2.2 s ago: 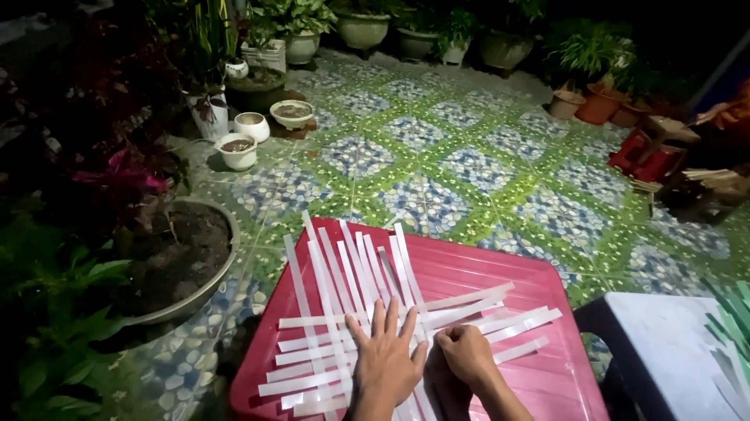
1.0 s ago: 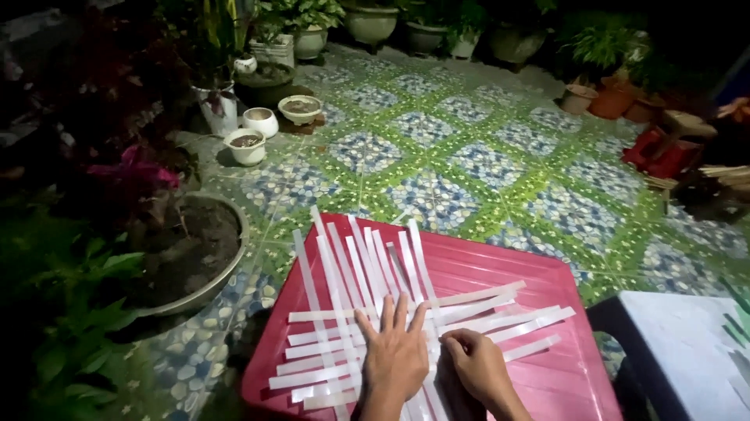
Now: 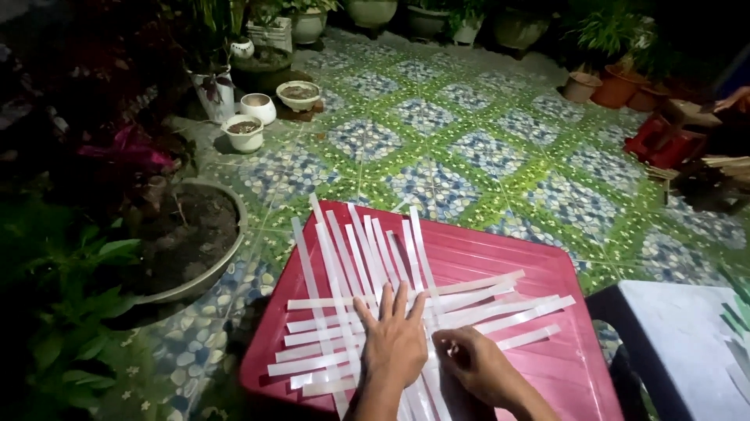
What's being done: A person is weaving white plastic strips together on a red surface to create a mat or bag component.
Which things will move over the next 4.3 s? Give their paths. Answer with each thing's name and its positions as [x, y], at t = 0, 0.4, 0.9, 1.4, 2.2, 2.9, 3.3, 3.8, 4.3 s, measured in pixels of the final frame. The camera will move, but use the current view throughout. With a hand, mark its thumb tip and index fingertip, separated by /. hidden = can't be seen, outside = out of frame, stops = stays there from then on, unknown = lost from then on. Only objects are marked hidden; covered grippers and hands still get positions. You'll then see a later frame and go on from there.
left hand: [422, 324]/[424, 291] [421, 326]/[424, 291] [418, 327]/[425, 294] [416, 327]/[431, 300] [364, 302]/[360, 272] outside outside outside outside/[421, 420]
right hand: [449, 358]/[434, 338] [438, 361]/[430, 351] [438, 357]/[431, 352] [430, 369]/[419, 358] [428, 367]/[415, 362] [416, 375]/[409, 364] [419, 371]/[406, 354] [422, 364]/[409, 346] [438, 351]/[412, 343]

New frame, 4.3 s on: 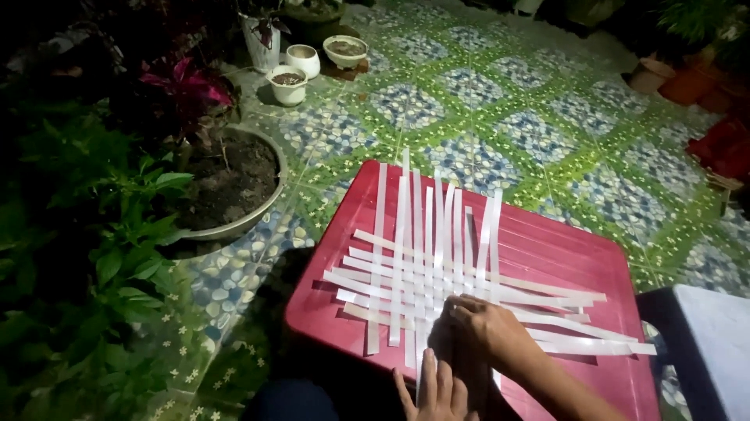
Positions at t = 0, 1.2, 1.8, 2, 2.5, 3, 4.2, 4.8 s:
left hand: [470, 402]/[451, 385] [446, 399]/[448, 396] [459, 396]/[455, 398] [473, 414]/[456, 384] [462, 402]/[455, 400] [452, 391]/[453, 396] [491, 402]/[462, 359] [499, 413]/[463, 356]
right hand: [475, 323]/[450, 312] [451, 320]/[440, 312] [453, 322]/[440, 308] [474, 330]/[442, 312] [469, 333]/[441, 312] [473, 336]/[442, 313] [481, 340]/[471, 332] [488, 365]/[474, 317]

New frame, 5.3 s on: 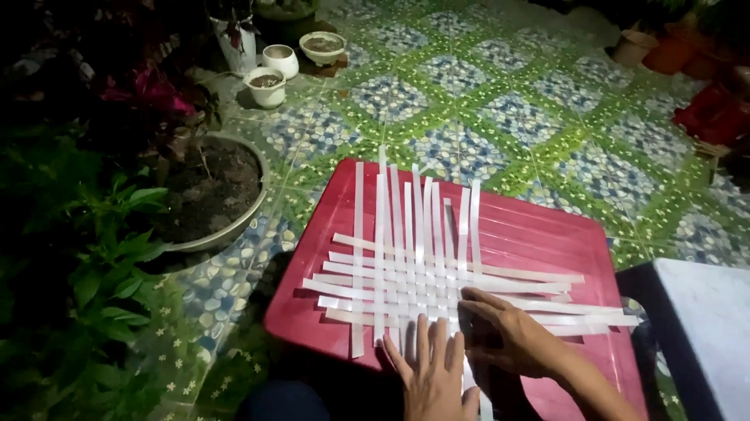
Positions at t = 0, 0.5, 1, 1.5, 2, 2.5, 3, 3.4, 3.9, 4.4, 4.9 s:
left hand: [480, 391]/[461, 339] [476, 383]/[467, 348] [478, 383]/[473, 364] [477, 382]/[465, 380] [477, 382]/[468, 374] [464, 395]/[457, 381] [478, 378]/[485, 346] [469, 376]/[489, 343] [471, 401]/[465, 393] [468, 378]/[491, 332] [463, 402]/[463, 399]
right hand: [468, 358]/[458, 305] [472, 328]/[456, 307] [479, 331]/[460, 318] [449, 323]/[437, 322] [452, 321]/[447, 316] [430, 314]/[424, 308] [386, 328]/[378, 313] [395, 324]/[385, 307] [439, 330]/[421, 290] [420, 321]/[413, 317] [426, 318]/[414, 301]

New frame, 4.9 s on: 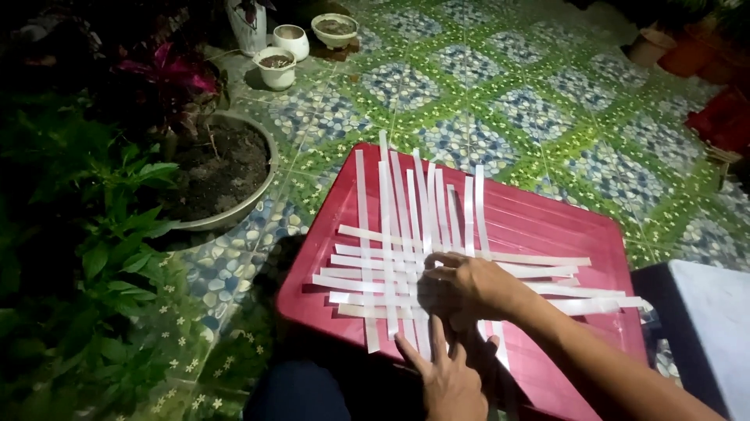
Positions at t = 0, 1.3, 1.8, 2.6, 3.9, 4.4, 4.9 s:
left hand: [473, 391]/[473, 388] [493, 337]/[466, 311] [459, 345]/[453, 348] [443, 356]/[440, 336] unknown
right hand: [440, 306]/[428, 288] [448, 332]/[430, 269] [431, 321]/[418, 274] [430, 303]/[411, 266] [410, 252]/[408, 233] [408, 250]/[406, 229] [411, 263]/[402, 248]

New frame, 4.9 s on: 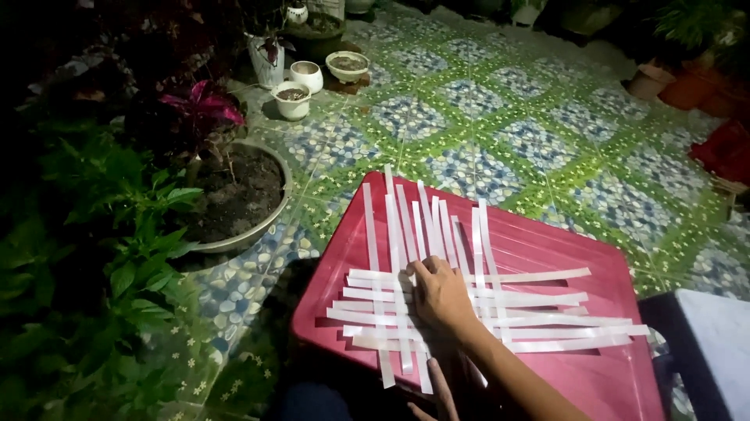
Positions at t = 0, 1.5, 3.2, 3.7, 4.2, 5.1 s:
woven mat of white plastic strips: [435, 310] [430, 308] [426, 300] [426, 300] [426, 300] [419, 305]
single white plastic strip: hidden hidden outside outside [720, 379] [593, 410]
left hand: [429, 401]/[427, 362] [475, 381]/[453, 355] unknown
right hand: [420, 284]/[411, 270] [452, 279]/[444, 280] outside outside outside outside

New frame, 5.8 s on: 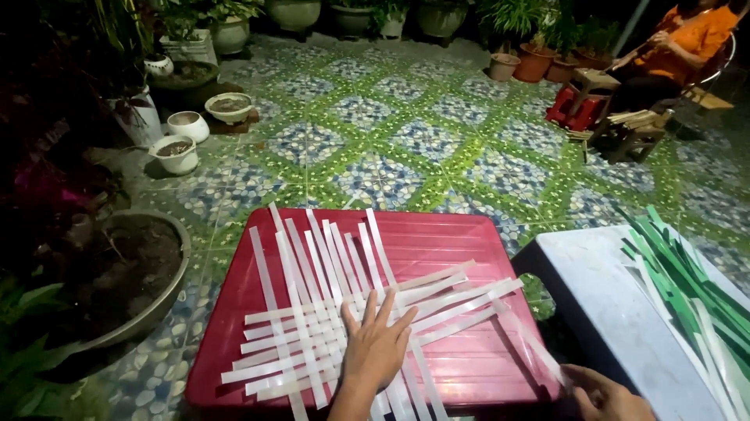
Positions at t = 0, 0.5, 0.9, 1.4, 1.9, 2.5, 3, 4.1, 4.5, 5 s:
single white plastic strip: [531, 343] [539, 351] [541, 354] [544, 364] [494, 360] [535, 344] [516, 334] [486, 343] [526, 343] [531, 331]
right hand: [574, 383]/[564, 370] [586, 398]/[573, 386] [587, 406]/[576, 394] [583, 418]/[575, 406] [533, 407]/[523, 397] [566, 387]/[566, 391] [549, 367]/[540, 360] [520, 379]/[513, 372] [558, 377]/[547, 366] [557, 360]/[549, 348]

